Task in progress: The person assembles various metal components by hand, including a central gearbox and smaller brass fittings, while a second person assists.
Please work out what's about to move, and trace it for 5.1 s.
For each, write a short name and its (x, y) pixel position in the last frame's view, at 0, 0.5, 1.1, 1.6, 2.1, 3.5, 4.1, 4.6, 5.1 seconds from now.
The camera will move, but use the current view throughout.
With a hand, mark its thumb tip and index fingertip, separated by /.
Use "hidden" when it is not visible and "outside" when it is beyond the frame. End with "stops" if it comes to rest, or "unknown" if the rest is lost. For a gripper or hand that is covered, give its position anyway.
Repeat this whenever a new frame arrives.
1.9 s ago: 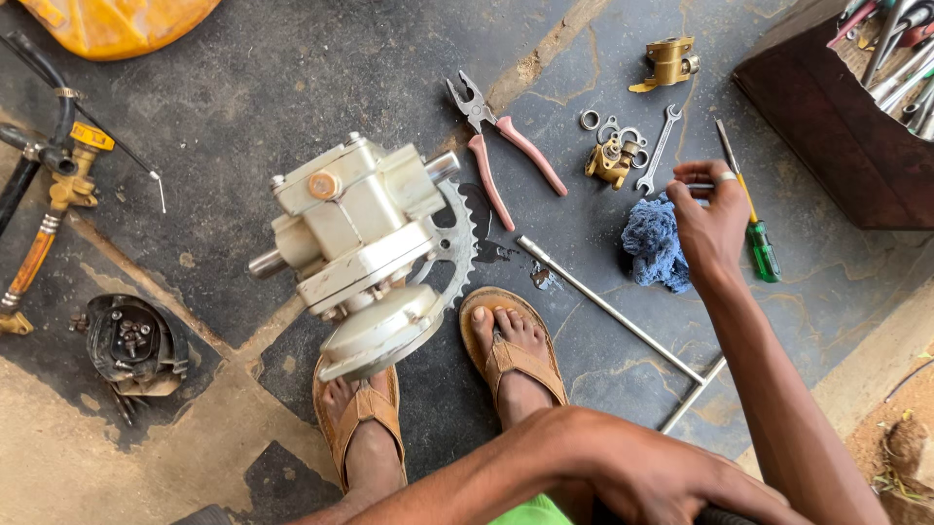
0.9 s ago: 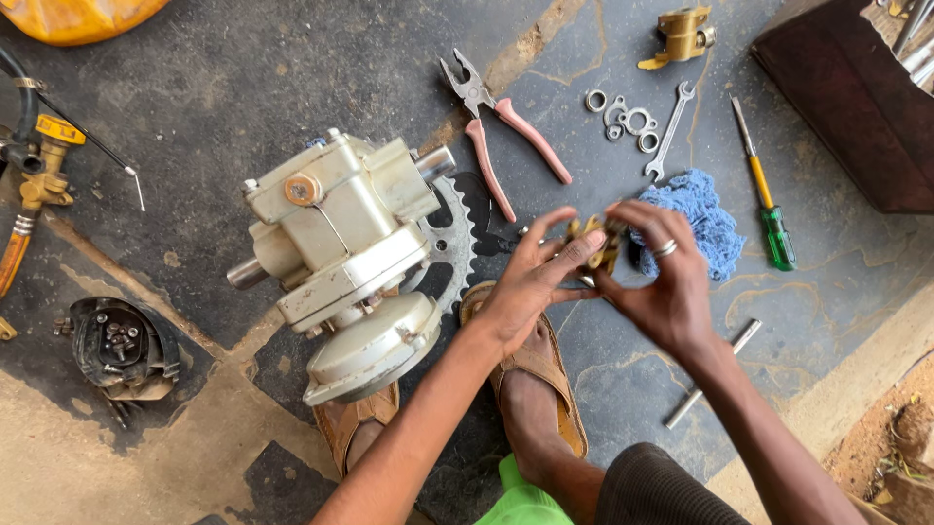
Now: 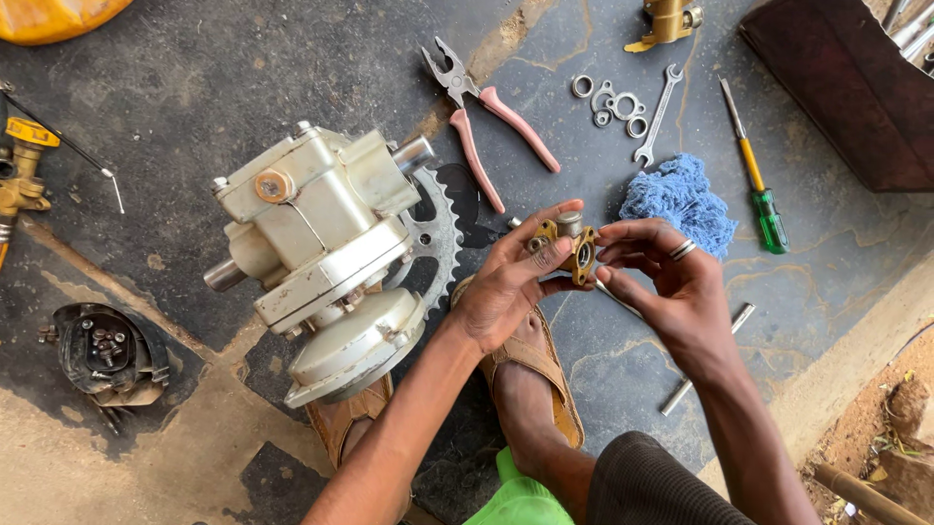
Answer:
brass flanged valve fitting with steel cap: (566, 246) (559, 259) (556, 252) (540, 247) (527, 274) (528, 260) stops
steel spacer ring: (582, 86) (582, 86) (617, 155) hidden hidden (568, 253) (562, 250) (572, 256) (575, 252)
small dark round seal: (601, 118) (601, 118) (601, 118) (601, 118) hidden (562, 254) (563, 257) (564, 260) (568, 252)
left hand: (561, 248)/(578, 210) (577, 278)/(573, 245) (579, 278)/(581, 236) (569, 262)/(561, 228) (519, 214)/(541, 254) (562, 250)/(556, 253) (563, 257)/(554, 249) (571, 253)/(567, 245) (571, 251)/(575, 237)
right hand: (598, 279)/(603, 237) (598, 132)/(606, 91) (630, 159)/(619, 137) (603, 174)/(616, 171) (602, 116)/(609, 116) (576, 268)/(572, 240) (577, 261)/(573, 242) (586, 258)/(581, 244) (585, 268)/(586, 243)

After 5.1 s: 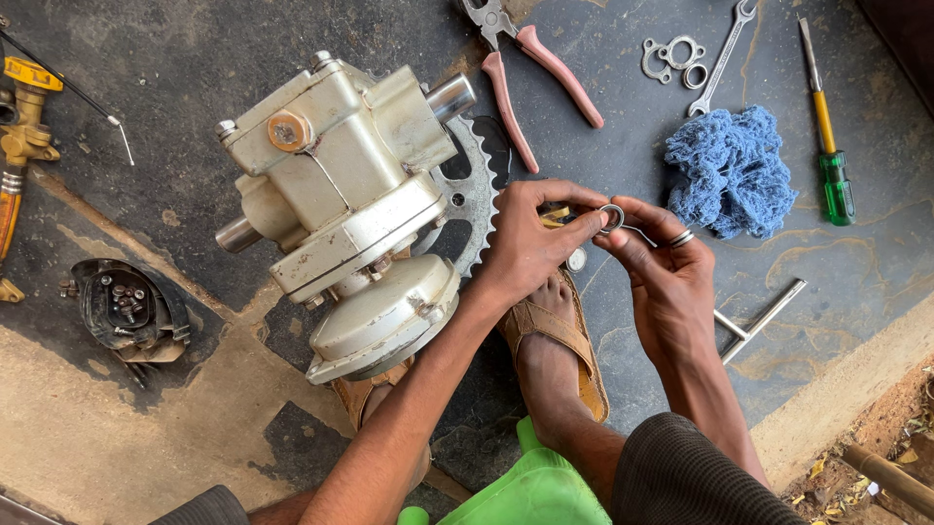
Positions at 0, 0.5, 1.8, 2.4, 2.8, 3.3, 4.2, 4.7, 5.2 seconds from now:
brass flanged valve fitting with steel cap: (562, 227) (571, 238) (612, 206) (607, 204) (607, 206) (605, 223) (592, 234) (578, 217) (580, 212)
steel spacer ring: (610, 219) (622, 218) (662, 221) (639, 227) (639, 227) hidden hidden hidden hidden
small dark round seal: (610, 219) (622, 218) (661, 221) hidden hidden hidden hidden hidden hidden
grey oval flange gasket: (655, 60) (655, 60) (655, 60) (655, 60) (655, 60) (655, 60) (654, 62) (658, 56) (635, 216)
left hand: (606, 217)/(610, 203) (606, 201)/(604, 220) (627, 217)/(638, 182) (616, 207)/(628, 194) (623, 217)/(625, 198) (630, 252)/(643, 209) (614, 257)/(630, 226) (596, 237)/(612, 200) (592, 216)/(604, 185)
right hand: (619, 236)/(621, 209) (617, 241)/(629, 207) (645, 237)/(664, 200) (646, 244)/(653, 205) (638, 252)/(653, 211) (637, 251)/(654, 226) (637, 73)/(650, 16) (644, 66)/(661, 33) (627, 248)/(653, 197)

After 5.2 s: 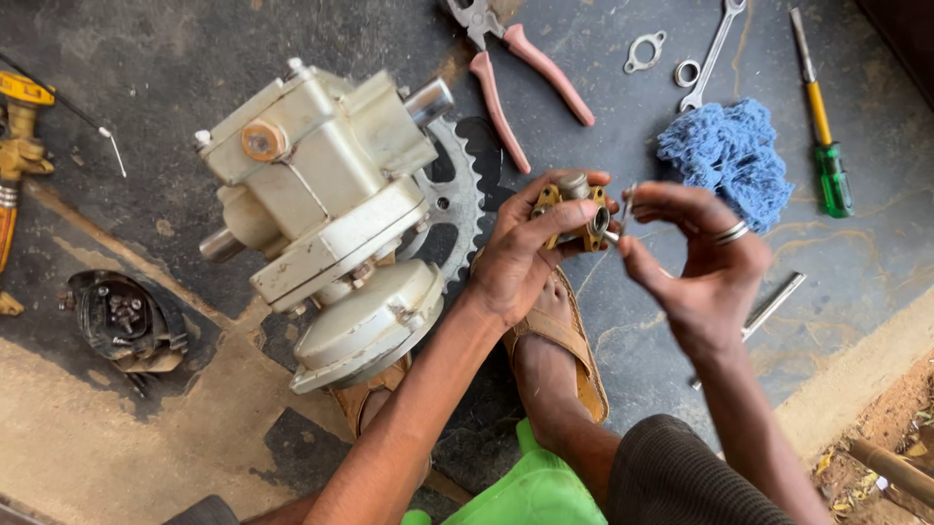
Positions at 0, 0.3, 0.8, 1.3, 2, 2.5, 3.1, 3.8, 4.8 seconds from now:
brass flanged valve fitting with steel cap: (574, 210) (576, 208) (575, 207) (582, 212) (617, 223) (655, 238) (658, 228) (196, 196) (276, 303)
grey oval flange gasket: (626, 213) (604, 220) (606, 219) (614, 224) (658, 250) (716, 358) hidden hidden hidden
left hand: (586, 213)/(598, 183) (583, 212)/(602, 186) (591, 219)/(605, 185) (599, 227)/(618, 190) (638, 250)/(662, 204) (684, 259)/(716, 212) (728, 284)/(756, 213) (232, 202)/(252, 148) (328, 377)/(323, 226)
right hand: (622, 245)/(647, 193) (603, 249)/(621, 207) (602, 251)/(629, 206) (604, 256)/(632, 211) (634, 273)/(671, 243) (669, 312)/(716, 269) (684, 315)/(725, 274) (561, 169)/(553, 128) (568, 296)/(577, 171)

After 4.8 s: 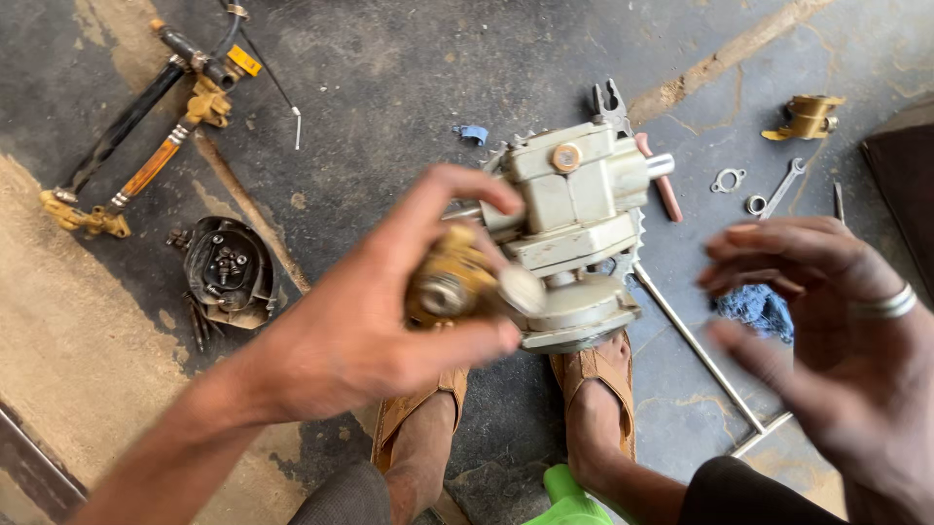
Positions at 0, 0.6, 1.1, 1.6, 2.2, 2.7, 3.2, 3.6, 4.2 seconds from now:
brass flanged valve fitting with steel cap: (464, 277) (751, 268) (772, 206) (715, 149) (696, 151) (681, 165) (678, 167) (684, 169) (676, 169)
grey oval flange gasket: hidden hidden hidden (677, 151) (657, 170) (640, 180) (639, 174) (639, 188) hidden
left hand: (505, 347)/(511, 229) (734, 338)/(725, 217) (720, 211)/(752, 200) (662, 133)/(689, 140) (660, 147)/(659, 142) (646, 147)/(655, 141) (651, 118)/(645, 103) (647, 165)/(640, 119) (638, 192)/(642, 136)
right hand: (711, 330)/(736, 239) (708, 319)/(804, 200) (731, 255)/(792, 168) (676, 171)/(747, 117) (657, 191)/(725, 128) (704, 187)/(723, 152) (717, 184)/(737, 161) (714, 185)/(736, 159) (709, 187)/(707, 132)

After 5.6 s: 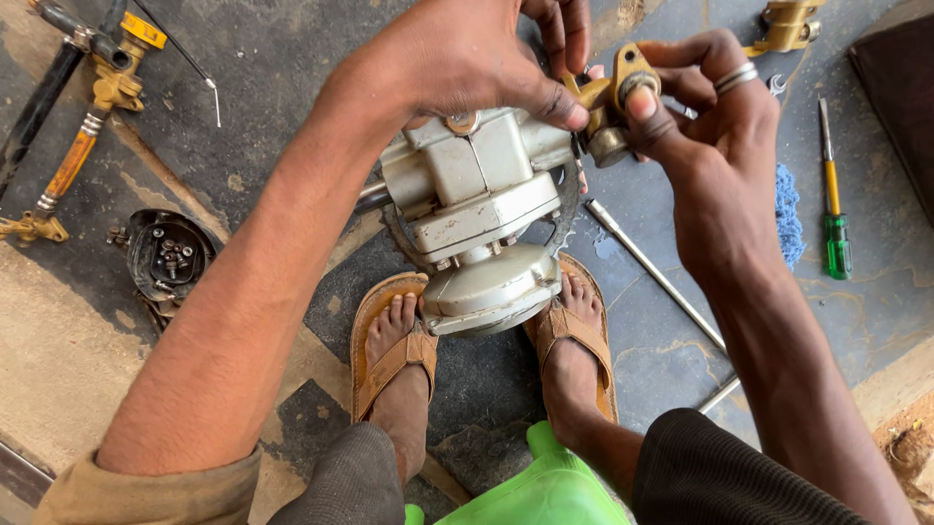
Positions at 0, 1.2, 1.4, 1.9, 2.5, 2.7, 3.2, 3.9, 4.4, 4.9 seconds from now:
left hand: (576, 131)/(571, 75) (586, 104)/(584, 77) (587, 59)/(584, 64) (570, 94)/(574, 58) (573, 105)/(571, 57) (589, 108)/(585, 57) (574, 157)/(574, 80) (586, 163)/(572, 80) (584, 168)/(575, 72) (579, 172)/(582, 71)
right hand: (631, 96)/(645, 72) (586, 182)/(660, 61) (603, 180)/(663, 67) (590, 189)/(665, 66) (593, 199)/(666, 67) (601, 196)/(661, 64) (646, 116)/(639, 47) (639, 94)/(618, 60) (634, 97)/(617, 57) (631, 104)/(616, 55)

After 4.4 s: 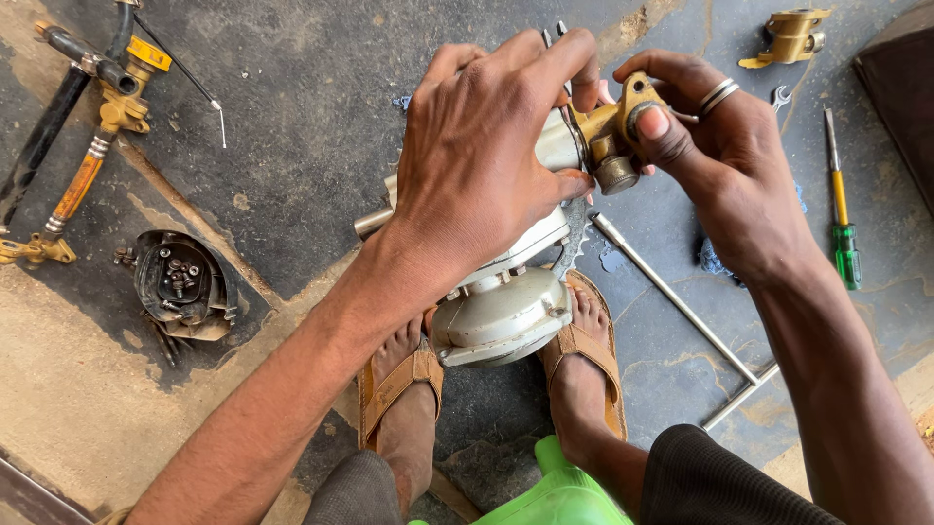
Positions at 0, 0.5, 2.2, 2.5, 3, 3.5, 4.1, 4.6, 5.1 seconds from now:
brass flanged valve fitting with steel cap: (619, 128) (617, 129) (616, 131) (592, 132) (588, 135) (591, 127) (585, 140) (569, 144) (566, 144)
left hand: (590, 186)/(581, 94) (585, 189)/(587, 90) (580, 181)/(573, 89) (565, 171)/(545, 85) (578, 174)/(550, 78) (577, 184)/(555, 82) (565, 180)/(543, 57) (555, 180)/(533, 82) (522, 157)/(505, 112)
right hand: (640, 117)/(621, 75) (637, 125)/(621, 73) outside/(573, 12) outside/(490, 23) (593, 62)/(577, 110) (617, 33)/(570, 36) (567, 36)/(542, 48) (551, 46)/(537, 68) (622, 108)/(605, 115)

